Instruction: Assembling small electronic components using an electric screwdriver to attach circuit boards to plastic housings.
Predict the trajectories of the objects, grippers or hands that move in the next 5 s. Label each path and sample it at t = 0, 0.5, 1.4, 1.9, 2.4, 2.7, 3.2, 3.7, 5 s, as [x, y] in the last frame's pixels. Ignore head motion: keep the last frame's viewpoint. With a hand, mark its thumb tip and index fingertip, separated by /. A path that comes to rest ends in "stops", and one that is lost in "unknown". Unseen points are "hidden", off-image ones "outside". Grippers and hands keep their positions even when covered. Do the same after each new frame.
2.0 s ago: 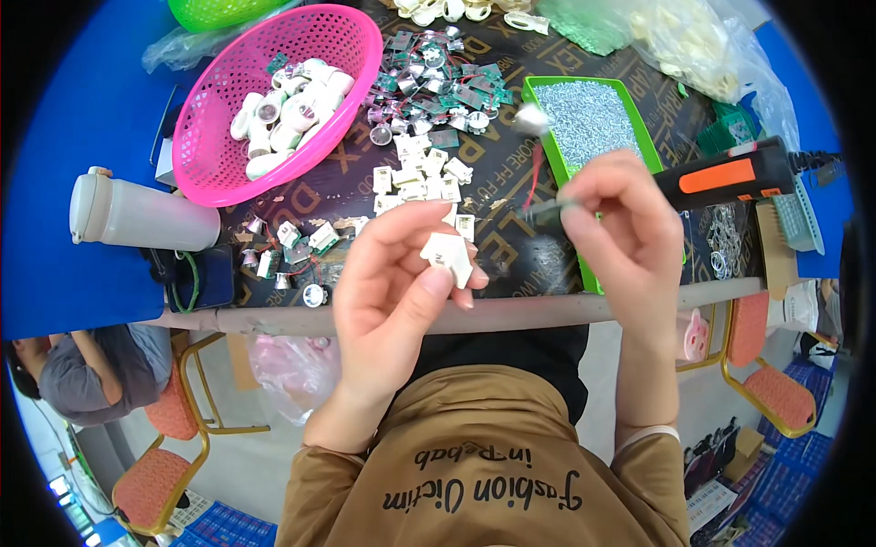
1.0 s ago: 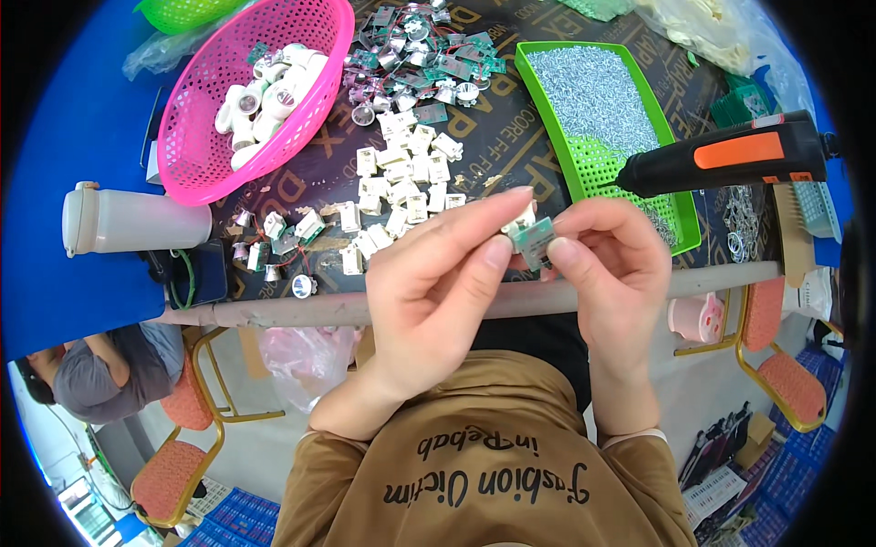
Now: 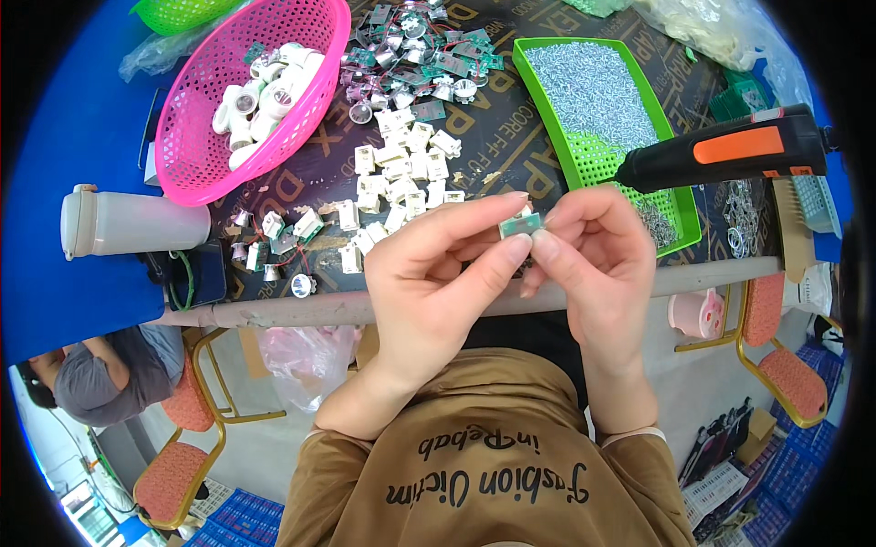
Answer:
black and orange electric screwdriver: [725, 152] [725, 152] [735, 140] [714, 96] [710, 98] [707, 99] [734, 208] [696, 239] [672, 265]
small white plastic housing: [523, 216] [513, 216] [544, 222] [542, 225] [541, 224] [543, 223] [545, 224] stops
green circuit board with wired LED reflector: [521, 226] [518, 232] [549, 231] [546, 233] [546, 232] [548, 230] [554, 226] stops
left hand: [515, 252]/[513, 196] [525, 255]/[510, 177] [553, 242]/[552, 204] [556, 243]/[557, 212] [553, 244]/[554, 210] [555, 243]/[556, 210] [560, 240]/[561, 210] [563, 241]/[565, 214] [566, 240]/[570, 221]
right hand: [539, 243]/[552, 220] [540, 245]/[556, 220] [692, 153]/[703, 85] [726, 110]/[668, 44] [703, 79]/[663, 53] [694, 78]/[659, 53] unknown

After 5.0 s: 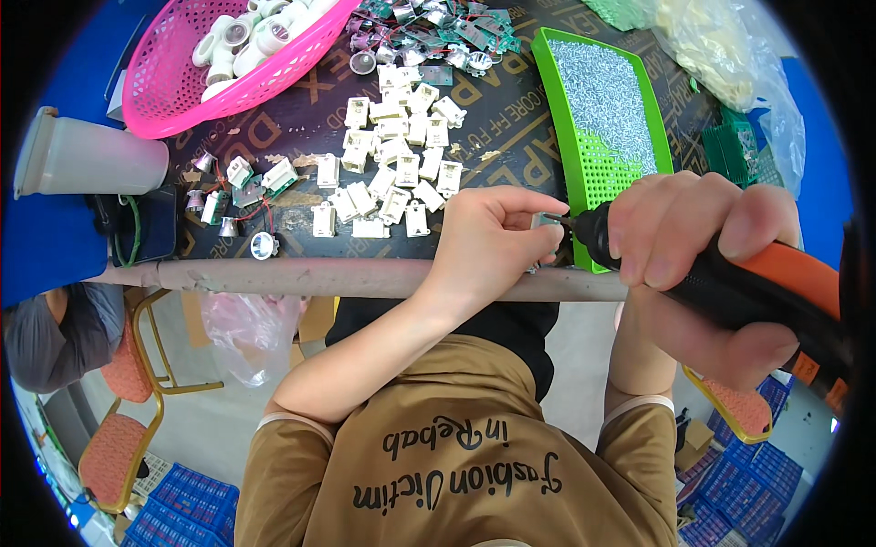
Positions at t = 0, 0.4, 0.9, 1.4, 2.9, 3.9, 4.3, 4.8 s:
black and orange electric screwdriver: [732, 271] [752, 258] [731, 129] [722, 121] [732, 279] [726, 277] [763, 252] [747, 220]
small white plastic housing: [538, 219] [539, 214] [541, 204] [533, 208] [528, 211] [523, 214] [249, 212] hidden
green circuit board with wired LED reflector: [547, 220] [548, 215] [548, 217] [535, 203] [535, 206] [530, 210] [251, 228] hidden
left hand: [556, 232]/[562, 213] [556, 231]/[559, 199] [547, 229]/[543, 193] [531, 209]/[543, 188] [536, 214]/[544, 194] [535, 225]/[542, 207] [272, 226]/[254, 173] [328, 189]/[325, 171]
right hand: [752, 424]/[729, 235] [795, 424]/[821, 197] [787, 198]/[705, 81] [780, 177]/[689, 72] [739, 476]/[783, 259] [756, 450]/[765, 232] [809, 341]/[800, 236] [801, 311]/[771, 178]

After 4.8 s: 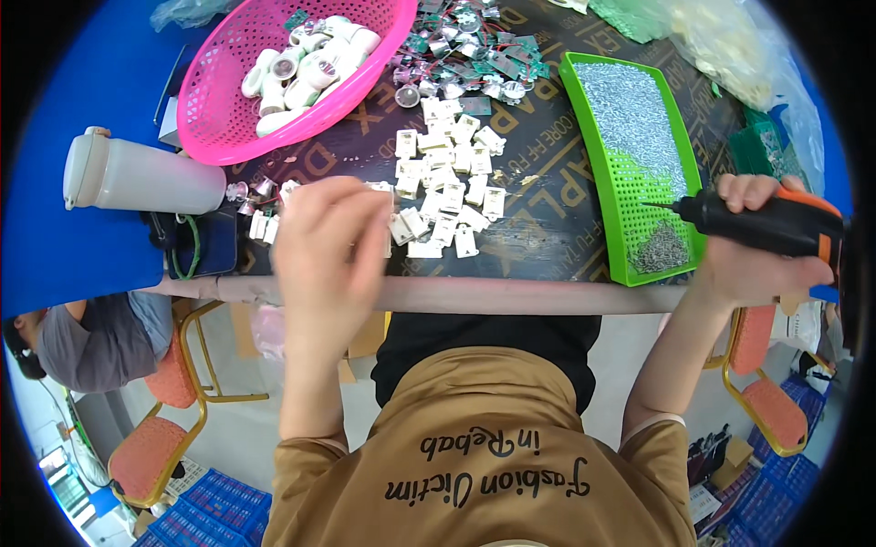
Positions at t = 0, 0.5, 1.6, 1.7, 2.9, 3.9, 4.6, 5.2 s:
black and orange electric screwdriver: [766, 222] [741, 176] stops
small white plastic housing: hidden hidden hidden hidden [516, 164] [603, 196] [571, 193] [568, 209]
green circuit board with wired LED reflector: [475, 105] [475, 105] [475, 105] [475, 105] [510, 102] [576, 231] [569, 219] [567, 222]
pile of white plastic housings: [443, 178] [458, 166] [544, 226] stops
left hand: [381, 218]/[378, 201] [493, 203]/[467, 138] [470, 259]/[426, 185] [482, 263]/[443, 188] [488, 104]/[480, 95] [549, 233]/[547, 199] [541, 219]/[537, 199] [545, 231]/[537, 205]
right hand: [821, 307]/[783, 176] [790, 225]/[715, 118] [603, 321]/[615, 301] [591, 308]/[599, 292] [517, 186]/[523, 155] [604, 207]/[602, 169] [582, 217]/[577, 177] [589, 214]/[576, 199]

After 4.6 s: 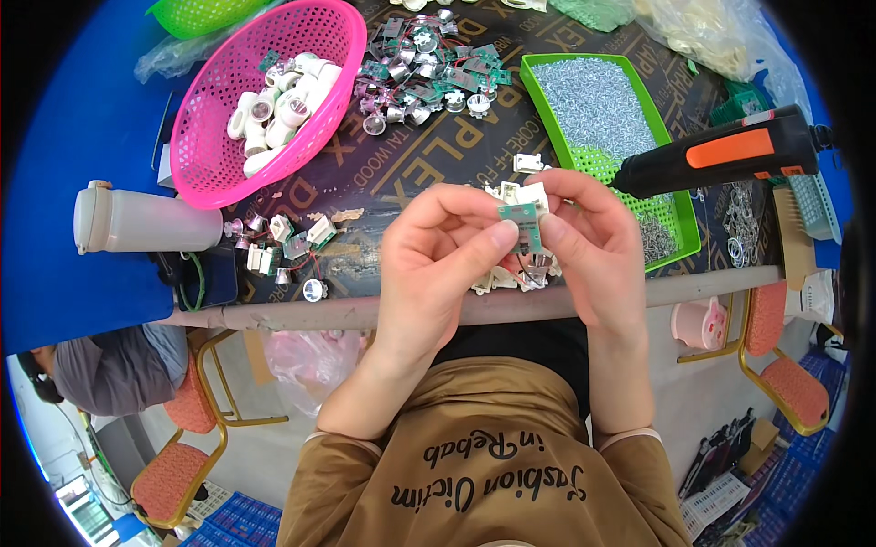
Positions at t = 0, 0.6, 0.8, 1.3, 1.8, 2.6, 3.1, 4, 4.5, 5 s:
black and orange electric screwdriver: [720, 153] [720, 153] [720, 153] [720, 153] [720, 153] [720, 153] [720, 153] [720, 153] [718, 153] [726, 111]
small white plastic housing: [531, 200] [532, 216] [536, 215] [535, 204] [538, 209] [538, 210] [531, 211] [528, 209] [506, 182] [497, 177]
green circuit board with wired LED reflector: [521, 227] [522, 230] [519, 231] [533, 231] [535, 233] [535, 228] [531, 223] [539, 219] [510, 204] [500, 199]
left hand: [499, 230]/[494, 211] [506, 240]/[495, 217] [507, 237]/[495, 215] [524, 235]/[509, 192] [523, 241]/[516, 177] [525, 245]/[525, 188] [523, 245]/[519, 198] [533, 240]/[535, 202] [506, 201]/[522, 196] [500, 196]/[506, 206]
right hand: [543, 223]/[536, 183] [552, 218]/[540, 205] [554, 211]/[543, 197] [554, 212]/[545, 201] [562, 216]/[552, 205] [554, 236]/[554, 204] [544, 240]/[538, 196] [548, 217]/[549, 183] [702, 171]/[718, 103] [698, 93]/[697, 57]

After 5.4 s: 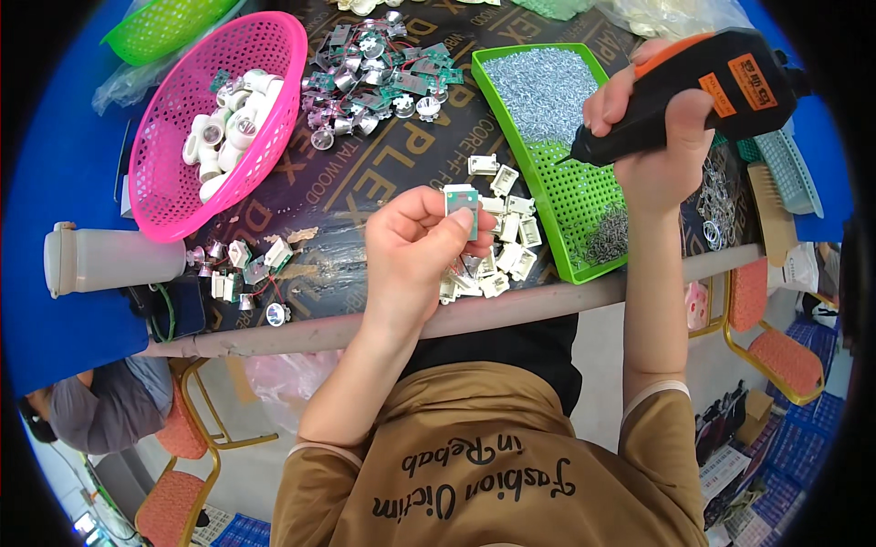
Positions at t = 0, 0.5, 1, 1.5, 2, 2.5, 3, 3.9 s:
black and orange electric screwdriver: [687, 98] [681, 97] [704, 136] [660, 334] [654, 328] [644, 345] [675, 358] [694, 93]
small white plastic housing: [458, 190] [457, 189] [471, 205] [475, 212] [477, 213] [475, 217] [477, 216] [451, 202]
green circuit board with wired LED reflector: [463, 212] [462, 212] [486, 207] [491, 208] [493, 209] [489, 217] [494, 218] [451, 197]
left hand: [464, 211]/[470, 214] [465, 209]/[471, 213] [490, 215]/[486, 214] [495, 223]/[485, 224] [495, 225]/[484, 228] [494, 231]/[475, 233] [493, 231]/[479, 232] [454, 202]/[456, 177]
right hand: [716, 116]/[640, 51] [673, 82]/[629, 54] [795, 138]/[724, 40] [721, 541]/[784, 324] outside/[771, 350] [680, 543]/[729, 394] [710, 539]/[775, 409] [770, 149]/[652, 47]

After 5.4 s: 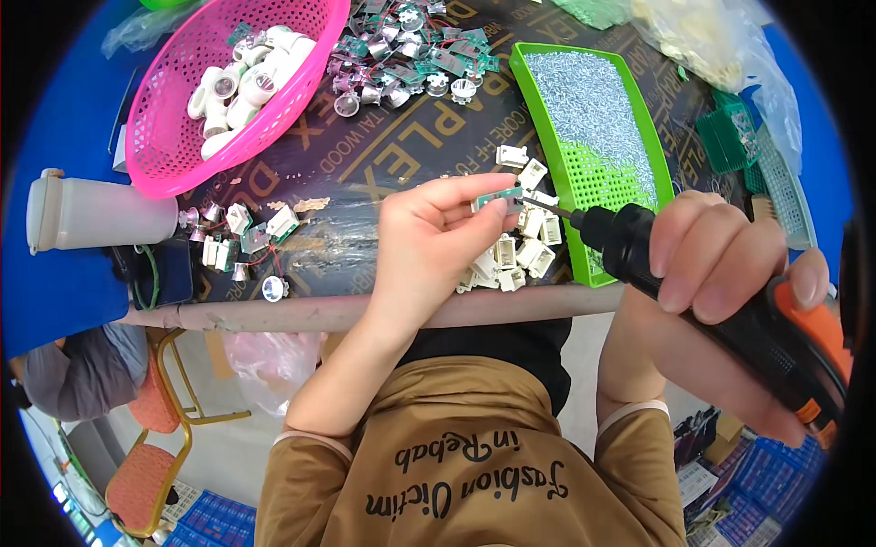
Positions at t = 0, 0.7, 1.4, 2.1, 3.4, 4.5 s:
black and orange electric screwdriver: [725, 298] [716, 308] [688, 308] [752, 238] [737, 178] [721, 160]
left hand: [498, 206]/[509, 178] [508, 210]/[514, 183] [496, 213]/[502, 187] [489, 202]/[497, 183] [403, 161]/[410, 135] [519, 216]/[517, 184]
right hand: [733, 517]/[806, 310] [717, 503]/[785, 313] [722, 370]/[724, 319] [800, 348]/[776, 190] [788, 248]/[711, 118] [531, 184]/[518, 152]

